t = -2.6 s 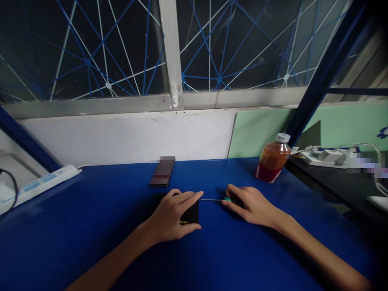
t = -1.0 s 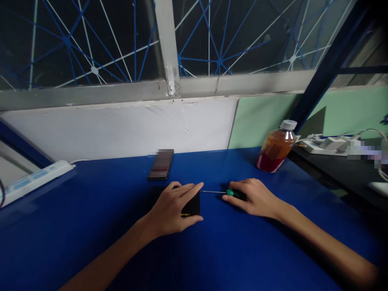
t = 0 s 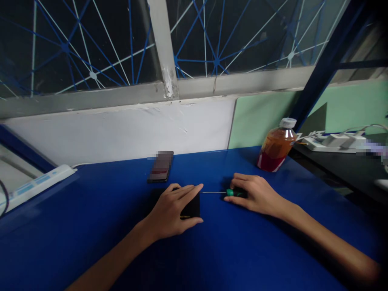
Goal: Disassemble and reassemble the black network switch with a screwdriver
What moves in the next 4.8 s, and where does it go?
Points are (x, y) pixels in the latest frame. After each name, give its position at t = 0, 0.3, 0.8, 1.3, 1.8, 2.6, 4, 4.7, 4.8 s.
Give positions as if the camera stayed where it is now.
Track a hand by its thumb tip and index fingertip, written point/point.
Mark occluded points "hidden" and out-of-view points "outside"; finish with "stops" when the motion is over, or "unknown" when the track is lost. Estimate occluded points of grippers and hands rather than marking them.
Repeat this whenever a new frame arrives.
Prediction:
left hand: (202, 219)/(205, 185) (202, 217)/(204, 184) (202, 217)/(205, 185) (201, 216)/(204, 183) (202, 220)/(206, 195) (204, 227)/(208, 194) (195, 207)/(198, 183) stops
right hand: (226, 198)/(235, 194) (224, 197)/(229, 192) (224, 196)/(231, 191) (224, 193)/(227, 192) (226, 190)/(229, 190) (226, 191)/(229, 191) (228, 199)/(239, 202) stops

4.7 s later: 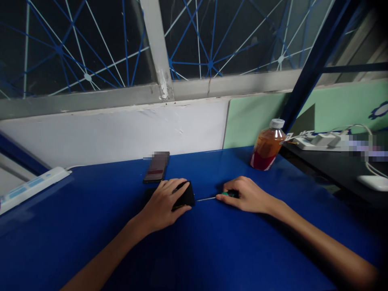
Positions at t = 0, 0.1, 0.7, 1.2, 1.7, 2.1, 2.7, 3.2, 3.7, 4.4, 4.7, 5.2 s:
right hand: (219, 196)/(230, 200) (218, 196)/(230, 201) (219, 197)/(228, 201) (222, 206)/(228, 199) (219, 199)/(224, 199) (220, 210)/(225, 200) (221, 207)/(226, 197) (221, 205)/(225, 201) (220, 198)/(225, 201) (221, 198)/(225, 199) (221, 206)/(227, 197) (220, 202)/(226, 199)

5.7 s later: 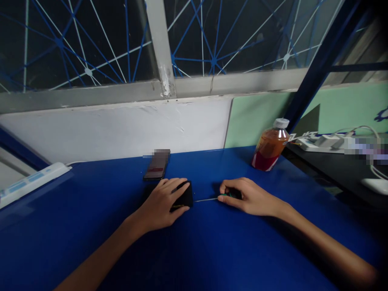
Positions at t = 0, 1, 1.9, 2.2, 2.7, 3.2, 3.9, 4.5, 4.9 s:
black network switch: (174, 196) (170, 198) (169, 194) (173, 194) (190, 190) (183, 195) (177, 212) (178, 210) (180, 209)
green and black screwdriver: (222, 196) (226, 196) (233, 181) (234, 180) (237, 176) (236, 179) (235, 181) stops
left hand: (187, 207)/(193, 184) (194, 202)/(200, 201) (196, 188)/(195, 193) (195, 209)/(195, 178) (216, 200)/(207, 174) (193, 205)/(198, 184) (190, 199)/(198, 187) (181, 188)/(175, 187) (189, 196)/(191, 194)
right hand: (220, 199)/(224, 198) (229, 202)/(232, 202) (231, 185)/(238, 185) (233, 184)/(238, 184) (235, 180)/(242, 181) (234, 183)/(239, 183) stops

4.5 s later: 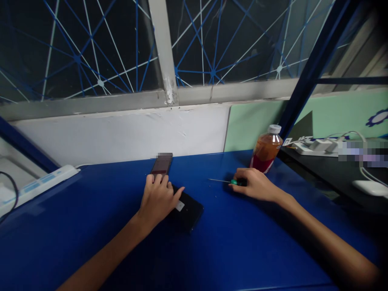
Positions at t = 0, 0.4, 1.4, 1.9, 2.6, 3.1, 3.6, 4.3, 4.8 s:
black network switch: (181, 209) (183, 207) (181, 201) stops
green and black screwdriver: (233, 182) (233, 183) (226, 193) (226, 193) (227, 194) (224, 194) (224, 191) stops
left hand: (184, 188)/(178, 188) (191, 196)/(193, 194) (187, 187)/(186, 192) (188, 187)/(186, 191) (188, 187)/(186, 192) (190, 190)/(189, 189) (200, 228)/(199, 186) (200, 222)/(199, 186) (200, 221)/(199, 185)
right hand: (232, 185)/(237, 185) (231, 186)/(236, 186) (227, 197)/(234, 202) (227, 197)/(233, 201) (227, 197)/(234, 201) (221, 200)/(227, 194) (222, 196)/(230, 194) (222, 198)/(229, 194) (221, 192)/(226, 194)

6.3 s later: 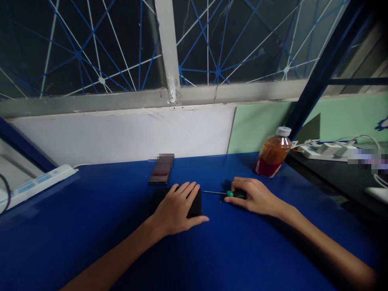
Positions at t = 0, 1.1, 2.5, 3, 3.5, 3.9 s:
right hand: (226, 199)/(236, 196) (226, 196)/(232, 193) (227, 198)/(230, 190) (227, 197)/(234, 194) (226, 198)/(230, 194) (226, 199)/(233, 192)

